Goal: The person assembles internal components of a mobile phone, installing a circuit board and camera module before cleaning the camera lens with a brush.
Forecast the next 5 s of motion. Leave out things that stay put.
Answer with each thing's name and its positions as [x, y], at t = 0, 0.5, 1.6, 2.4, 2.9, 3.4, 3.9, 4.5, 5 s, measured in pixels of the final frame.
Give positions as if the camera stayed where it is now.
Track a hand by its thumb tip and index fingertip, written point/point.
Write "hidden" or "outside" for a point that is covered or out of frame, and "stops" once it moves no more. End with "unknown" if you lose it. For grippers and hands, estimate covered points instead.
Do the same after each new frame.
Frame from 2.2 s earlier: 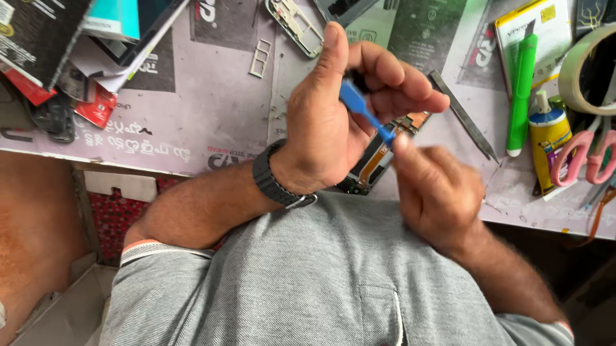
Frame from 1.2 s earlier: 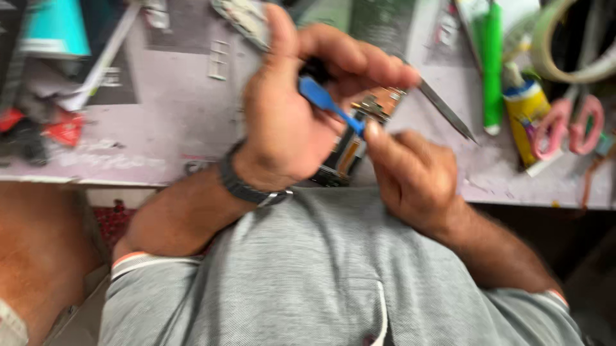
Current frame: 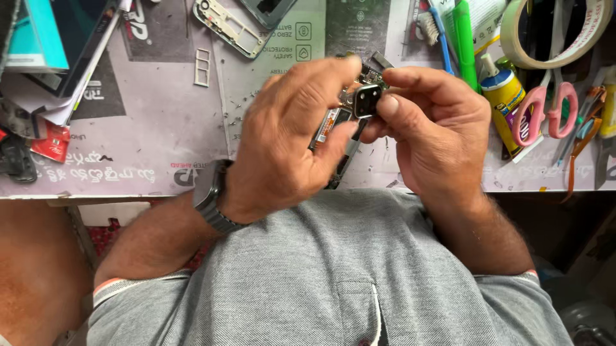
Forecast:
black square camera lens cover: [367, 101] [360, 98] [367, 100] [379, 117] [377, 116] [388, 110] [351, 107] [346, 104] [354, 95]
opened phone with exposed circuit board: [345, 130] [345, 130] [345, 130] [336, 110] [340, 124] [336, 132] [328, 131] stops
left hand: [357, 125]/[350, 64] [347, 118]/[349, 79] [320, 114]/[309, 70] [332, 147]/[302, 53] [323, 118]/[321, 79] [317, 117]/[329, 98] [312, 119]/[329, 79] [314, 120]/[328, 74] [310, 118]/[325, 80]
right hand: [393, 103]/[392, 84] [377, 113]/[377, 83] [372, 111]/[379, 88] [378, 139]/[393, 105] [377, 138]/[390, 105] [394, 129]/[409, 105] [357, 125]/[368, 92] [352, 114]/[358, 86] [355, 107]/[365, 74]

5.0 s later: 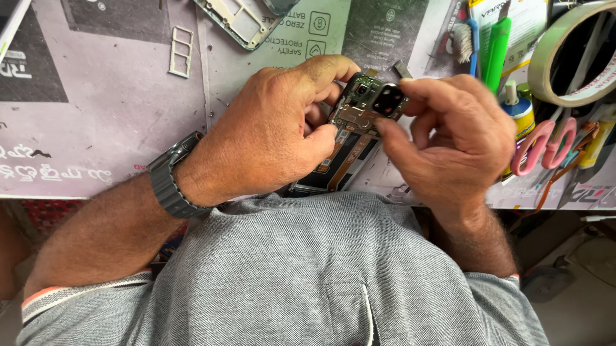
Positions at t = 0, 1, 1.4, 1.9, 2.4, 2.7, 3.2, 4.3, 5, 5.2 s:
black square camera lens cover: [388, 100] [391, 95] [390, 96] [414, 84] [411, 85] [401, 91] [367, 101] [374, 104] [363, 92] [365, 96]
opened phone with exposed circuit board: [347, 136] [348, 137] [349, 138] [349, 135] [350, 135] [349, 137] [341, 144] [340, 140] [342, 147] [348, 151]
left hand: [333, 121]/[358, 79] [330, 122]/[362, 79] [333, 122]/[361, 79] [330, 121]/[363, 73] [331, 121]/[361, 74] [331, 124]/[361, 79] [326, 115]/[353, 86] [330, 112]/[351, 87] [345, 109]/[361, 69] [355, 109]/[360, 89]
right hand: [384, 113]/[408, 80] [384, 108]/[415, 79] [383, 109]/[414, 78] [403, 98]/[439, 71] [403, 100]/[438, 69] [393, 107]/[425, 75] [367, 117]/[387, 85] [371, 117]/[391, 84] [367, 119]/[386, 80] [368, 124]/[384, 82]

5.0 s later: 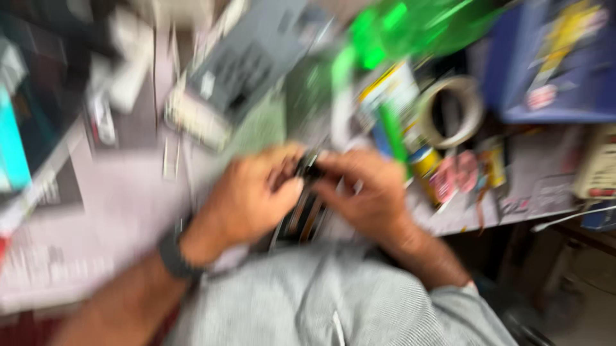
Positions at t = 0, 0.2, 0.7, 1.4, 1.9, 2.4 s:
opened phone with exposed circuit board: [300, 207] [307, 210] [307, 202] [299, 194] stops
left hand: [298, 180]/[305, 154] [306, 179]/[307, 166] [312, 167]/[317, 159] [308, 171]/[308, 161] [297, 185]/[309, 163] [292, 189]/[315, 159]

